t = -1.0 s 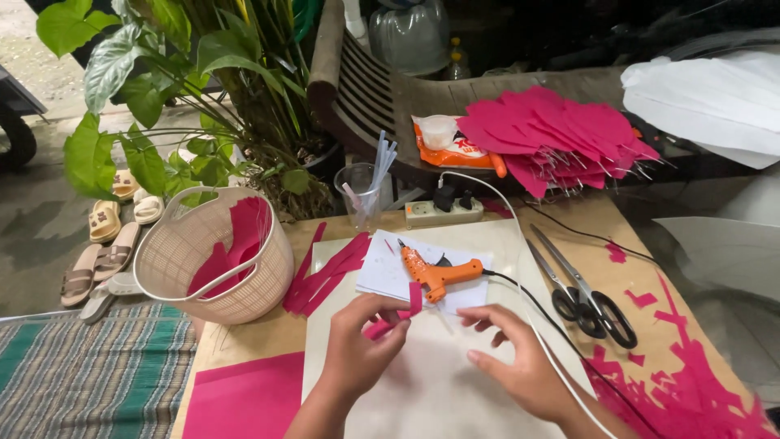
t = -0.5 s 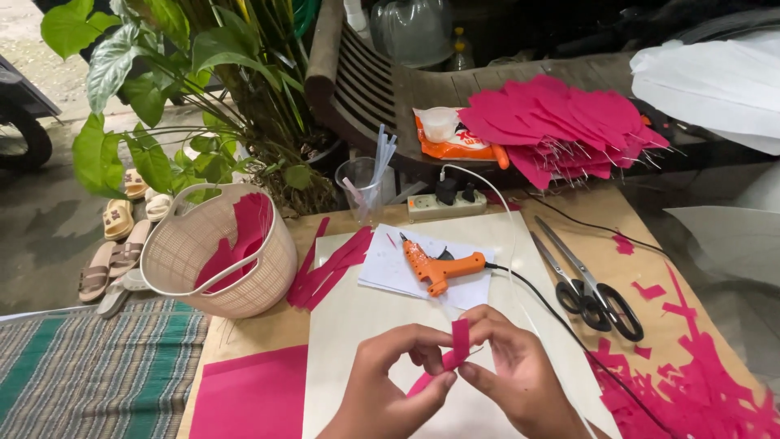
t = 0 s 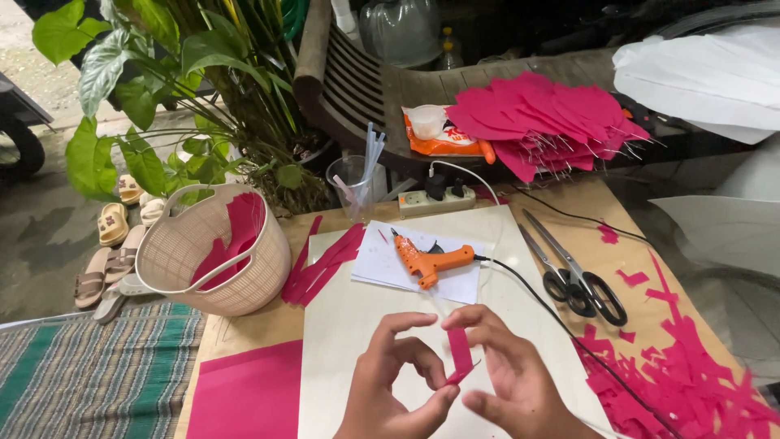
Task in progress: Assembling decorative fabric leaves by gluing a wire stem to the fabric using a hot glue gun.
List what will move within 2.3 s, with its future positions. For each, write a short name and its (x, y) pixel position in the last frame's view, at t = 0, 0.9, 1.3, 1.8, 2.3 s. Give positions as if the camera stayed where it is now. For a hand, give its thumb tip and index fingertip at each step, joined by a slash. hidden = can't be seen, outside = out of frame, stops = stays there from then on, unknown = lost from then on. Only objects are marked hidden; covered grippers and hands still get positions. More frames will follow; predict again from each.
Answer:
pink fabric leaf with stem strip: (459, 368) (471, 426) outside (363, 432) (310, 401)
left hand: (451, 393)/(436, 319) outside/(429, 347) outside/(450, 379) (369, 430)/(369, 418) (314, 406)/(312, 397)
right hand: (461, 400)/(452, 355) outside/(470, 403) outside outside (646, 331)/(637, 318)

